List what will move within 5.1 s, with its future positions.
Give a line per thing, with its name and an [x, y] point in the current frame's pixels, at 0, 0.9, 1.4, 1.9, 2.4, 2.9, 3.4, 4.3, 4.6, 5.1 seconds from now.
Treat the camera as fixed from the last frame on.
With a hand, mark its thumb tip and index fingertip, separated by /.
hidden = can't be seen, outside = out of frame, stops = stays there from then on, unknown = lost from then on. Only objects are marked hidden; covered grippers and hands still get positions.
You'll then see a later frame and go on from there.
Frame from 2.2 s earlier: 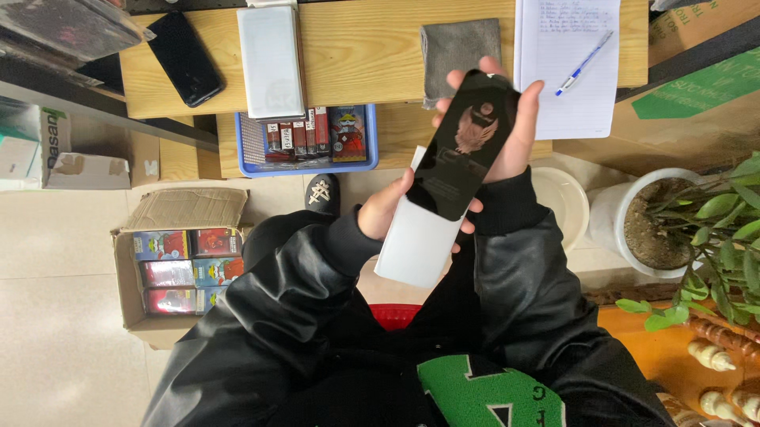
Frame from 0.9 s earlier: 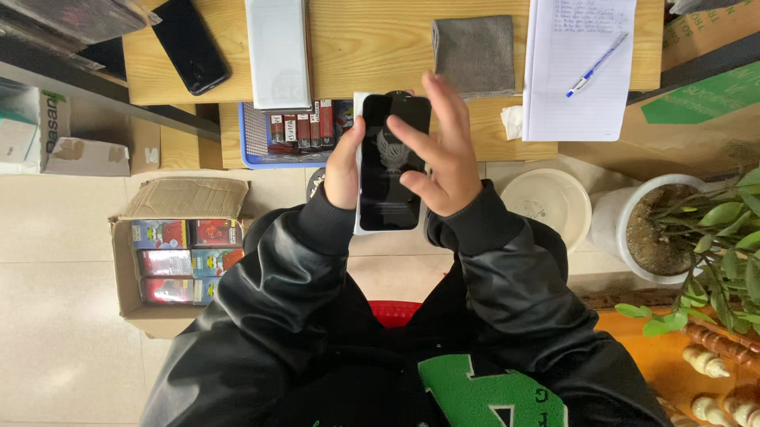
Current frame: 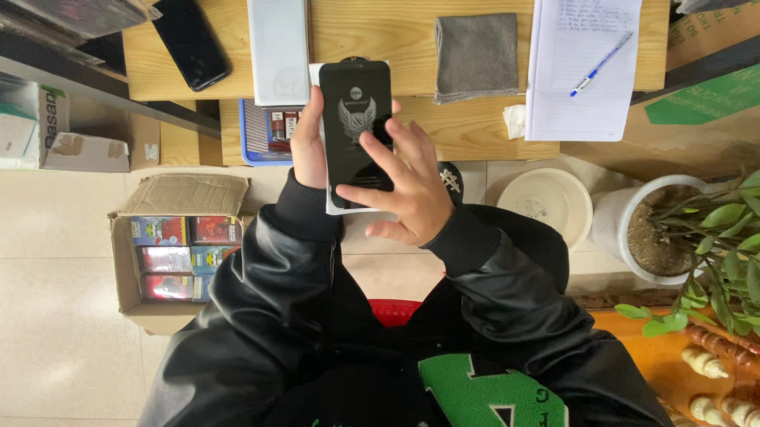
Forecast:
black glass screen protector with eagle logo: [357, 133] [352, 127] [384, 154] [387, 148] [372, 139] [400, 174] [401, 173] [393, 153] [368, 132] [316, 108]
white paper sleeve: [349, 140] [344, 136] [376, 156] [379, 152] [365, 145] [392, 170] [391, 168] [382, 156] [358, 140] [314, 122]
left hand: [318, 92]/[372, 79] [310, 88]/[376, 92] [359, 111]/[410, 104] [353, 106]/[410, 108] [334, 98]/[400, 102] [393, 132]/[424, 122] [388, 130]/[433, 127] [360, 113]/[413, 118] [323, 97]/[386, 79] [264, 84]/[330, 59]
right hand: [372, 237]/[338, 193] [365, 246]/[332, 198] [394, 200]/[367, 146] [414, 190]/[406, 120] [365, 232]/[334, 189] [426, 179]/[401, 120] [423, 174]/[408, 110] [436, 155]/[430, 92] [416, 176]/[400, 118] [405, 202]/[374, 160]

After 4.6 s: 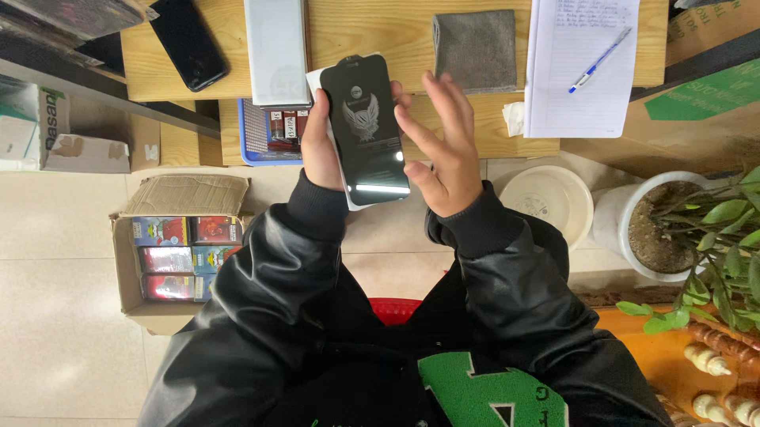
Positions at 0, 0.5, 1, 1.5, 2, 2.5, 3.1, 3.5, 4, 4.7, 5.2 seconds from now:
black glass screen protector with eagle logo: [365, 130] [313, 107] [333, 110] [330, 114] [330, 114] [341, 121] [403, 160] [413, 160] [417, 158] [454, 158] [448, 161]
white paper sleeve: [355, 139] [311, 122] [332, 122] [331, 125] [331, 124] [335, 124] [384, 152] [397, 152] [393, 144] [381, 140] [386, 143]
left hand: [319, 96]/[383, 77] [261, 84]/[326, 58] [274, 86]/[291, 51] [271, 89]/[299, 53] [269, 90]/[297, 55] [289, 88]/[308, 53] [397, 143]/[406, 93] [430, 169]/[424, 102] [428, 171]/[409, 93] [396, 140]/[391, 80] [403, 144]/[396, 89]
right hand: [413, 174]/[397, 116] [402, 201]/[372, 159] [388, 225]/[362, 172] [401, 217]/[376, 166] [399, 223]/[374, 171] [384, 239]/[355, 195] [425, 182]/[397, 133] [432, 162]/[423, 102] [426, 146]/[432, 87] [508, 122]/[457, 80] [501, 127]/[446, 90]

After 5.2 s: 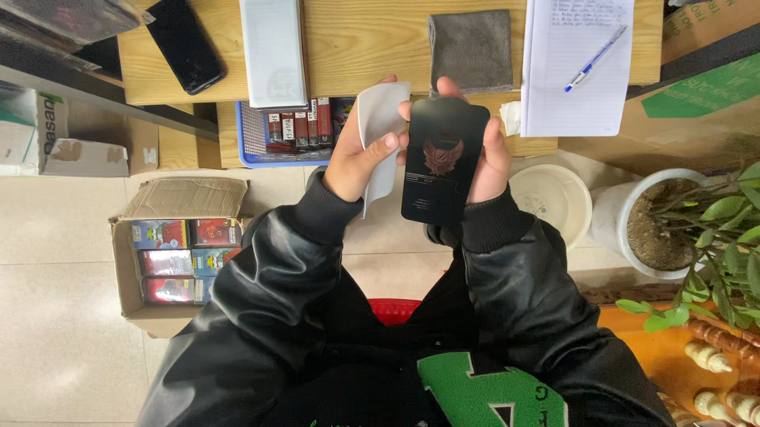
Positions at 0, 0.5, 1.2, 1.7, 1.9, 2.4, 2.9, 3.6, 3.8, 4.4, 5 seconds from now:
black glass screen protector with eagle logo: [443, 160] [440, 163] [437, 158] [436, 156] [433, 154] [426, 149] [411, 134] [403, 142] stops
white paper sleeve: [381, 142] [381, 142] [381, 143] [380, 143] [378, 141] [380, 134] [403, 135] [384, 170] stops
left hand: [398, 143]/[391, 89] [394, 141]/[396, 91] [392, 135]/[398, 94] [393, 129]/[402, 103] [392, 125]/[395, 97] [398, 131]/[392, 91] [423, 159]/[425, 104] [366, 131]/[430, 128] [367, 133]/[430, 131] [364, 130]/[427, 131] [362, 131]/[429, 137]
right hand: [495, 125]/[440, 89] [494, 129]/[440, 93] [489, 121]/[439, 87] [487, 114]/[444, 82] [480, 114]/[447, 80] [462, 132]/[444, 83] [438, 131]/[453, 79] [444, 127]/[454, 84] [443, 131]/[454, 86] [444, 134]/[452, 89] [445, 137]/[453, 91]

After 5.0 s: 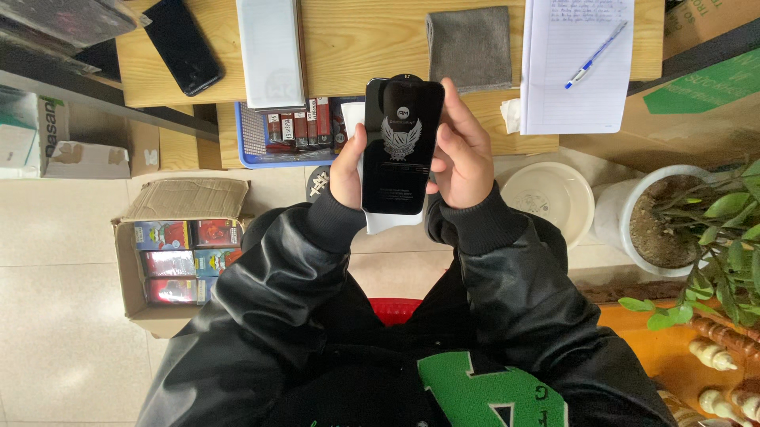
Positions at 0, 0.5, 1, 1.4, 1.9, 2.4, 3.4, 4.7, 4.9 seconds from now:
black glass screen protector with eagle logo: [401, 145] [402, 148] [420, 128] [468, 130] [503, 115] [497, 109] hidden hidden hidden
white paper sleeve: [382, 171] [383, 172] [407, 131] [387, 125] [388, 125] [389, 127] [393, 149] [392, 111] [418, 130]
left hand: [360, 130]/[427, 136] [368, 144]/[418, 128] [420, 162]/[422, 109] [388, 128]/[396, 119] [379, 132]/[390, 121] [375, 132]/[390, 125] [406, 135]/[397, 128] [363, 108]/[370, 134] [391, 125]/[388, 149]
right hand: [443, 135]/[451, 90] [446, 143]/[451, 98] [413, 150]/[435, 85] [500, 132]/[492, 74] [570, 114]/[533, 69] [564, 107]/[527, 74] [404, 142]/[415, 104] [371, 163]/[378, 176] [400, 132]/[403, 154]

